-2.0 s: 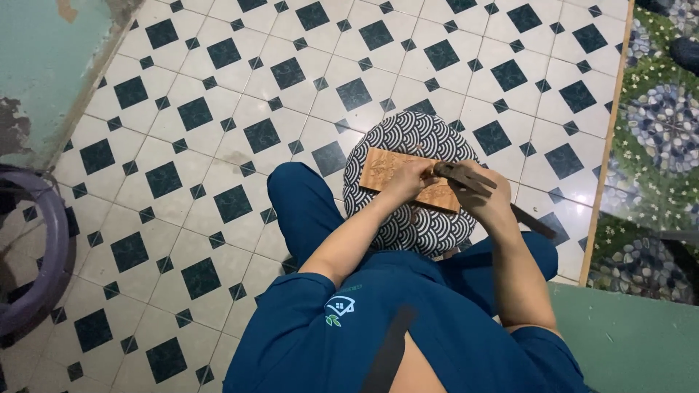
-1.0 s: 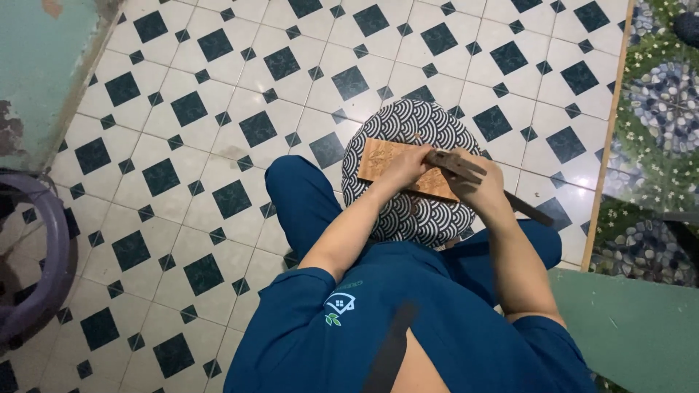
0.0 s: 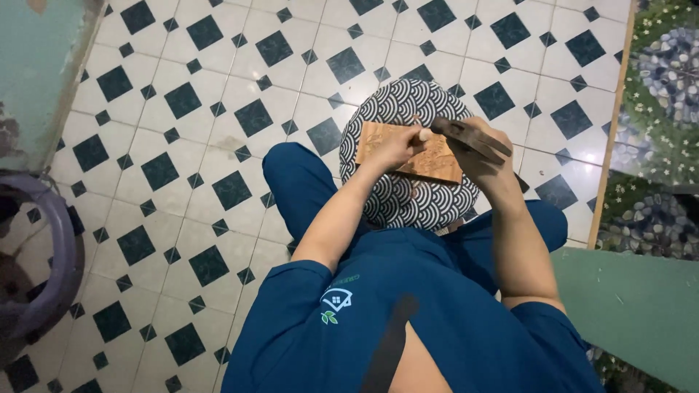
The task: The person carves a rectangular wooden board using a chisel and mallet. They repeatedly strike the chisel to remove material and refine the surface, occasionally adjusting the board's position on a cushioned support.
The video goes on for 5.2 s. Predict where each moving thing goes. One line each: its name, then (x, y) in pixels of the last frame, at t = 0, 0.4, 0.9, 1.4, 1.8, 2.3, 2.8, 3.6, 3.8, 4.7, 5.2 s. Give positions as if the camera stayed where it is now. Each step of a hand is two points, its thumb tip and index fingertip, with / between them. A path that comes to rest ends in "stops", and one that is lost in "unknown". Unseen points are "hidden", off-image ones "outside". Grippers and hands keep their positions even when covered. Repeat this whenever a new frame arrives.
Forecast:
claw hammer with dark handle: (478, 145) (473, 150) (492, 213) (488, 213) (492, 208) (487, 199) (487, 202) (490, 195) (483, 188) (496, 200) (488, 197)
wooden-handled chisel: (421, 139) (422, 139) (425, 181) (424, 178) (425, 172) (427, 171) (421, 167) (426, 166) stops
left hand: (429, 147)/(423, 140) (429, 151)/(424, 144) (442, 186)/(438, 181) (443, 184)/(432, 180) (446, 179)/(433, 177) (447, 180)/(434, 172) (440, 170)/(427, 170) (445, 168)/(433, 168) (443, 172)/(434, 165) (443, 179)/(439, 174) (444, 175)/(433, 174)
right hand: (451, 138)/(456, 133) (444, 138)/(455, 142) (466, 208)/(463, 206) (469, 208)/(468, 206) (465, 206)/(462, 202) (465, 194)/(464, 190) (459, 199)/(459, 193) (453, 188)/(460, 186) (453, 184)/(461, 181) (458, 205)/(465, 200) (456, 201)/(462, 195)

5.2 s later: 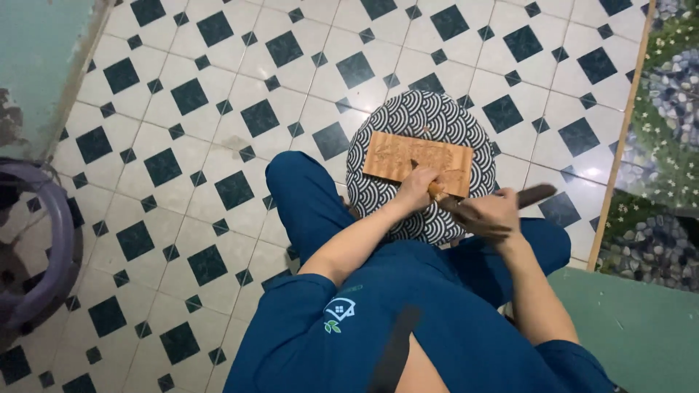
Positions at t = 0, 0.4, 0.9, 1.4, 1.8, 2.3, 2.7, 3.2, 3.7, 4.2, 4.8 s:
claw hammer with dark handle: (489, 213) (500, 219) (485, 214) (504, 213) (498, 210) (488, 205) (496, 220) (499, 212) (494, 226) (487, 213) (496, 211)
left hand: (446, 188)/(435, 185) (445, 188)/(433, 187) (444, 191)/(435, 188) (445, 193)/(441, 188) (445, 190)/(438, 183) (445, 182)/(440, 181) (446, 189)/(443, 182) (443, 183)/(439, 176) (441, 187)/(439, 185) (440, 188)/(438, 185) (430, 176)/(434, 169)
right hand: (457, 215)/(463, 209) (461, 222)/(467, 217) (460, 214)/(462, 207) (471, 209)/(472, 202) (460, 210)/(460, 200) (456, 206)/(459, 192) (473, 208)/(477, 211) (470, 201)/(472, 203) (483, 198)/(486, 217) (462, 187)/(468, 198) (462, 191)/(468, 193)

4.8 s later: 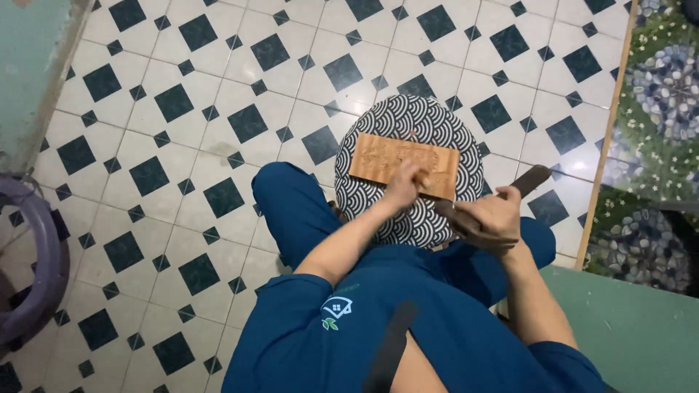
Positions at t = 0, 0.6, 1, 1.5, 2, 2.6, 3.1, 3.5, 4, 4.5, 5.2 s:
claw hammer with dark handle: (490, 215) (482, 176) (451, 157) (461, 151) (481, 159) (435, 140) (443, 148) (465, 145) (413, 153) (446, 133) (431, 151)
wooden-handled chisel: (416, 175) (381, 154) (387, 158) (394, 151) (381, 149) (381, 158) (377, 158) (368, 159) (365, 171) stops
left hand: (424, 178)/(427, 172) (396, 155)/(399, 151) (406, 165)/(410, 151) (410, 148)/(411, 139) (396, 154)/(395, 150) (402, 157)/(396, 162) (400, 155)/(392, 151) (382, 160)/(367, 160) (381, 160)/(382, 153) (385, 163)/(380, 160) (397, 162)/(390, 157)
right hand: (456, 196)/(462, 198) (446, 169)/(448, 163) (414, 156)/(421, 150) (456, 136)/(469, 132) (449, 155)/(452, 151) (423, 148)/(416, 138) (421, 152)/(424, 154) (452, 124)/(458, 128) (382, 162)/(391, 174) (392, 153)/(404, 159) (382, 168)/(386, 168)

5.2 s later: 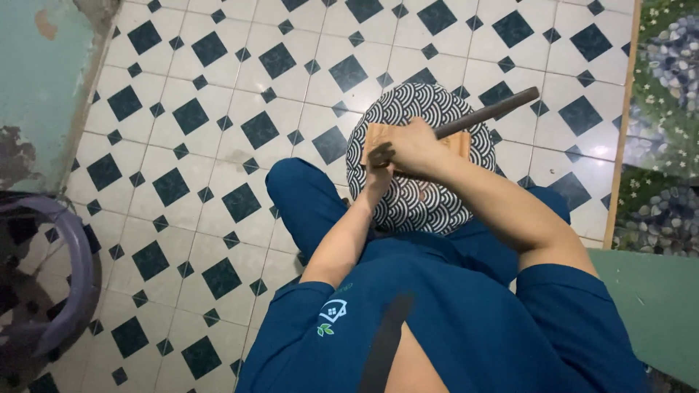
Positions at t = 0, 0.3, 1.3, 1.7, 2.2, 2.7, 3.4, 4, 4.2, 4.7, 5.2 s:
claw hammer with dark handle: (431, 134) (479, 130) (467, 158) (494, 173) (479, 193) (483, 194) (485, 194) (496, 189) (500, 194) (500, 192) (491, 188)
wooden-handled chisel: (375, 160) (376, 147) (413, 154) (427, 157) (424, 170) (427, 172) (430, 168) (429, 162) (427, 166) (426, 169) (420, 168)
left hand: (402, 153)/(395, 149) (391, 145)/(381, 144) (429, 162)/(426, 157) (449, 165)/(441, 153) (444, 179)/(440, 169) (452, 185)/(440, 175) (440, 185)/(448, 174) (438, 177)/(445, 165) (437, 177)/(441, 166) (441, 182)/(439, 173) (442, 182)/(433, 173)
right hand: (385, 156)/(388, 155) (435, 133)/(435, 140) (469, 138)/(429, 142) (454, 176)/(456, 162) (453, 200)/(453, 191) (449, 199)/(453, 193) (460, 192)/(462, 189) (470, 188)/(478, 186) (469, 184)/(478, 185) (472, 189)/(476, 183) (459, 191)/(463, 184)

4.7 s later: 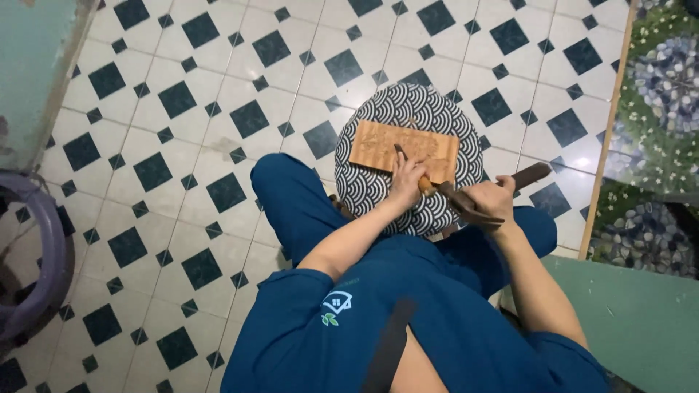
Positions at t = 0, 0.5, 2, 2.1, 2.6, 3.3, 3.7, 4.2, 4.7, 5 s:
claw hammer with dark handle: (486, 200) (477, 196) (479, 196) (475, 196) (474, 196) (475, 205) (475, 206) (474, 206) (476, 217) (475, 208)
right hand: (459, 195)/(464, 189) (447, 197)/(451, 189) (446, 196)/(456, 189) (443, 198)/(451, 189) (444, 199)/(447, 185) (451, 201)/(446, 205) (447, 204)/(451, 197) (445, 207)/(445, 200) (451, 211)/(453, 210) (450, 206)/(448, 201)

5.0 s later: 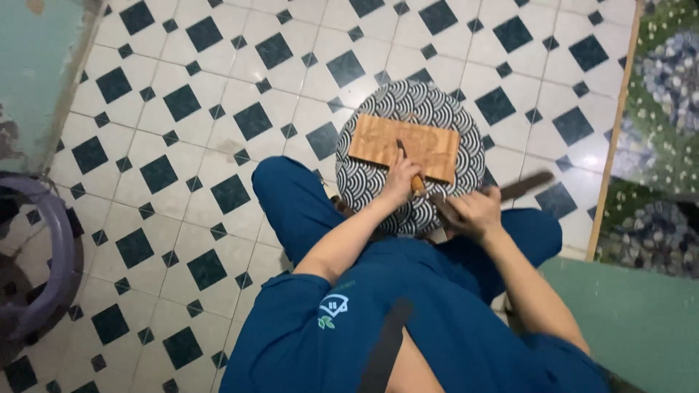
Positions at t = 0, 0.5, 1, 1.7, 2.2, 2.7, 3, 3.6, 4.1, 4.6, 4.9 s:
claw hammer with dark handle: (476, 207) (465, 205) (473, 203) (465, 188) (467, 149) (436, 140) (438, 151) (465, 180) (468, 218) (468, 219) (475, 219)
wooden-handled chisel: (411, 168) (409, 165) (406, 164) (403, 163) (409, 166) (411, 183) (417, 199) (410, 189) (406, 185) stops
rectangular carved wooden board: (403, 147) (403, 147) (403, 147) (403, 147) (397, 143) (399, 151) (402, 160) stops
left hand: (428, 187)/(420, 179) (421, 176)/(418, 175) (424, 180)/(416, 174) (420, 179)/(414, 170) (411, 178)/(418, 169) (411, 189)/(421, 184) (417, 198)/(423, 198) (418, 196)/(417, 195) stops
right hand: (450, 206)/(448, 201) (437, 207)/(437, 204) (440, 203)/(445, 195) (464, 164)/(466, 156) (436, 145)/(454, 131) (409, 125)/(403, 116) (415, 137)/(405, 123) (440, 193)/(433, 164) (440, 225)/(433, 206) (439, 225)/(433, 203) (444, 219)/(436, 207)

